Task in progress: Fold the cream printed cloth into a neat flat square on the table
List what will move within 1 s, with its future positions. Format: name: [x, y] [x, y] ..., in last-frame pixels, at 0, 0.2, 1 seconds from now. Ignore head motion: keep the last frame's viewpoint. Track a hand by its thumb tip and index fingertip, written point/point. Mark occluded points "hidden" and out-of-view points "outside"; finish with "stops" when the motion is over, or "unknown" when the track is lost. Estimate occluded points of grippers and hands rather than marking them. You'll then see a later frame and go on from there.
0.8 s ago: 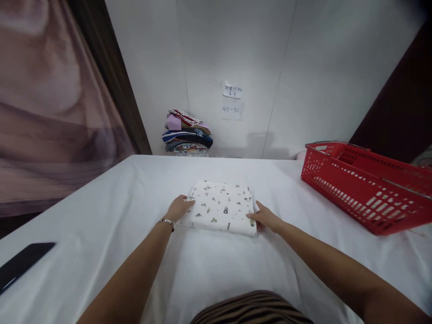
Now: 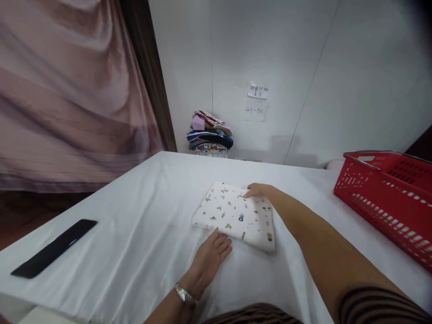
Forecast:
cream printed cloth: [235, 215] [237, 217] [251, 218]
left hand: [217, 230]/[221, 230] [219, 226]/[224, 226] [238, 220]/[240, 221]
right hand: [245, 199]/[246, 189] [251, 200]/[253, 194] [263, 202]/[264, 194]

